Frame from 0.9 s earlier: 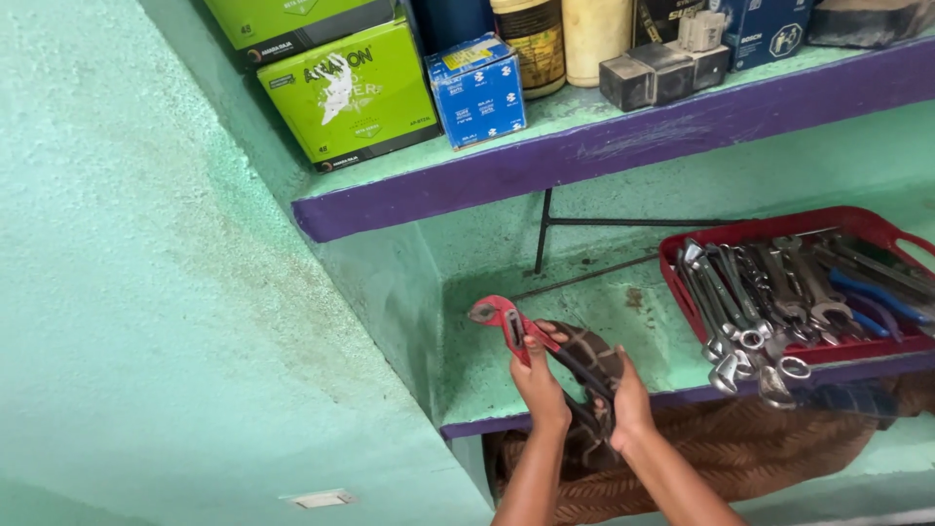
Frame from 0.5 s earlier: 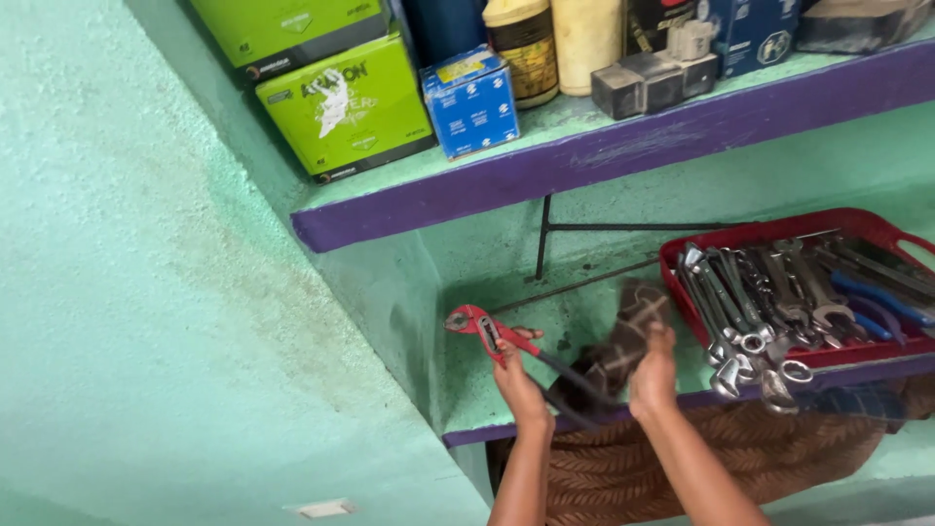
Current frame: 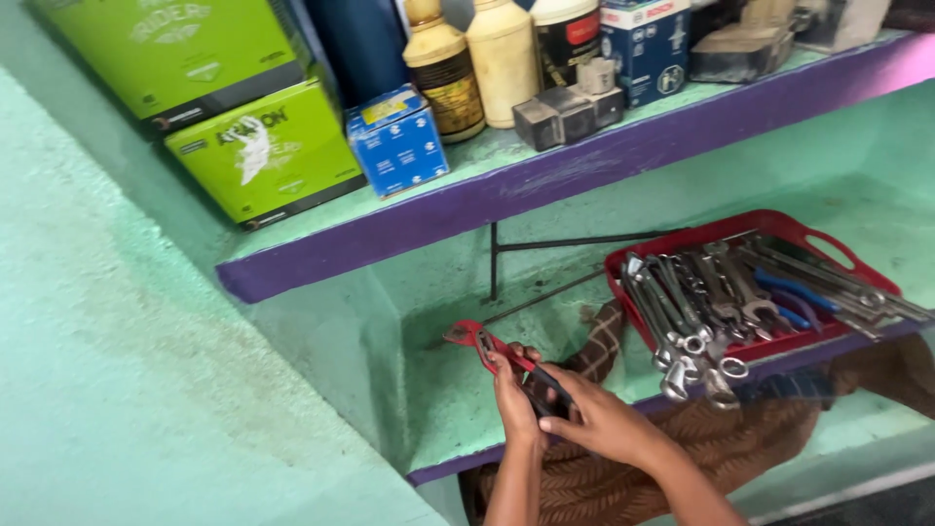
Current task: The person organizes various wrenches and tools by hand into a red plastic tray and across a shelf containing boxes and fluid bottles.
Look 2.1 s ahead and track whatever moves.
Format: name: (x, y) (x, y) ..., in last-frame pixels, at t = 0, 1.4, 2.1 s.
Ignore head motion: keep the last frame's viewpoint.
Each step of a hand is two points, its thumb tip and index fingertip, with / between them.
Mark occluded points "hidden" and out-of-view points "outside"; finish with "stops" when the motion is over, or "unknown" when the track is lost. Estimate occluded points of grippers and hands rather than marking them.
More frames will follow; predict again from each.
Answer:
red and black adjustable pliers: (508, 365) (850, 296) (796, 261)
brown checked rag: (593, 351) (574, 364) (575, 358)
left hand: (489, 355)/(521, 352) (630, 338)/(619, 339) (627, 334)/(620, 333)
right hand: (544, 423)/(544, 361) (848, 357)/(883, 315) (800, 295)/(819, 262)

